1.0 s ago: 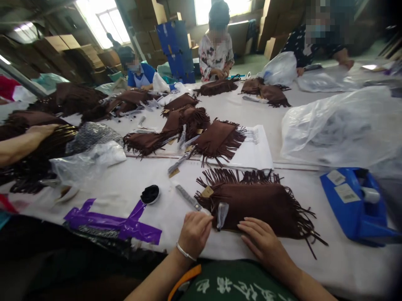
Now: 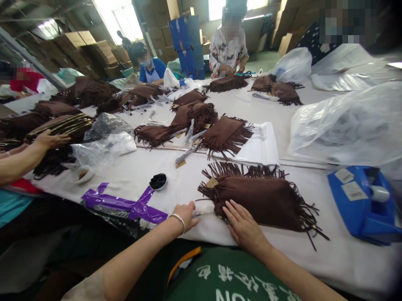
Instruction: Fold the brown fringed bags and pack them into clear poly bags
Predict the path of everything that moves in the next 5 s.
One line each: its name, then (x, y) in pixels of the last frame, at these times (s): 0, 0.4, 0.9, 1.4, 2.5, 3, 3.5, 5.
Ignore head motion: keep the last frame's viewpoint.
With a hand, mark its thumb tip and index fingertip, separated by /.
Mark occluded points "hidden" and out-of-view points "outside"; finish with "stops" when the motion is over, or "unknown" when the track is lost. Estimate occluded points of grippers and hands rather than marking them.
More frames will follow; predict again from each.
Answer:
left hand: (199, 218)/(197, 212) (230, 229)/(221, 237) (213, 213)/(213, 219) (213, 185)/(212, 183) (211, 231)/(218, 228) (232, 195)/(233, 191) (205, 207)/(206, 206) (198, 191)/(201, 196)
right hand: (230, 222)/(223, 208) (234, 219)/(224, 209) (235, 232)/(225, 212) (236, 220)/(225, 209) (236, 222)/(226, 211) (239, 224)/(230, 212) (239, 219)/(228, 209) (241, 221)/(228, 210)

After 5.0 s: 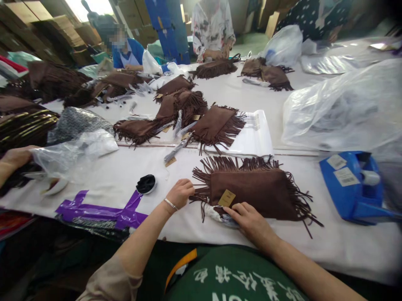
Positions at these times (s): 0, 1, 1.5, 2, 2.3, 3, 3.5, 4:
brown fringed bag: (253, 193) (244, 202) (252, 201) (248, 197) (255, 197) (247, 192) (244, 202) (250, 201)
left hand: (192, 192)/(196, 197) (195, 182)/(203, 177) (235, 207)/(234, 188) (270, 229)/(289, 216) (280, 227)/(295, 223) (263, 226)/(283, 224) (194, 178)/(196, 179) (219, 159)/(222, 170)
right hand: (239, 219)/(225, 209) (241, 234)/(218, 220) (233, 240)/(222, 225) (322, 242)/(298, 237) (327, 221)/(291, 216) (270, 201)/(267, 183) (310, 208)/(289, 197) (261, 166)/(255, 173)

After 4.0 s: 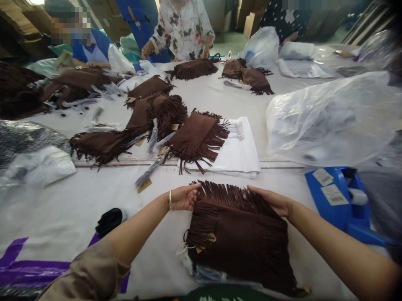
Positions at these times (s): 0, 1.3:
brown fringed bag: (239, 241) (232, 252)
left hand: (200, 185)/(205, 198) (203, 217)/(209, 212)
right hand: (248, 190)/(242, 200) (279, 218)/(264, 208)

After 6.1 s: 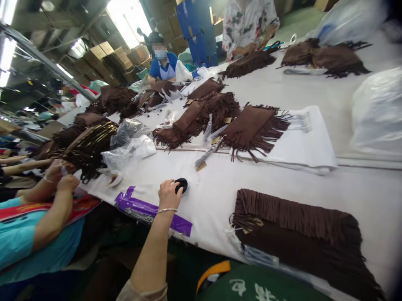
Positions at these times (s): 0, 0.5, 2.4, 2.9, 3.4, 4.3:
clear poly bag: hidden hidden (348, 154) (344, 160) (341, 165) (296, 169)
left hand: (181, 189)/(180, 185) (219, 176)/(222, 171) (324, 117)/(312, 128) (324, 156)/(334, 156) (248, 169)/(248, 163) (251, 179)/(251, 181)

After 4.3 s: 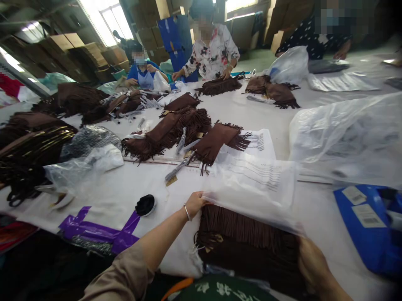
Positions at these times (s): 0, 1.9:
brown fringed bag: (250, 244) (264, 267)
clear poly bag: (251, 186) (265, 232)
left hand: (214, 196)/(215, 197) (174, 189)/(182, 169)
right hand: (292, 229)/(283, 228) outside/(370, 202)

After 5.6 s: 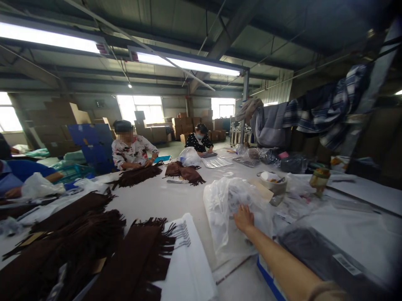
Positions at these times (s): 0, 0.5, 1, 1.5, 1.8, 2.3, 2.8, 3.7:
small plastic-wrapped packet: hidden (256, 236) outside hidden hidden hidden outside outside
right hand: (233, 211)/(234, 207) (253, 213)/(249, 208) unknown

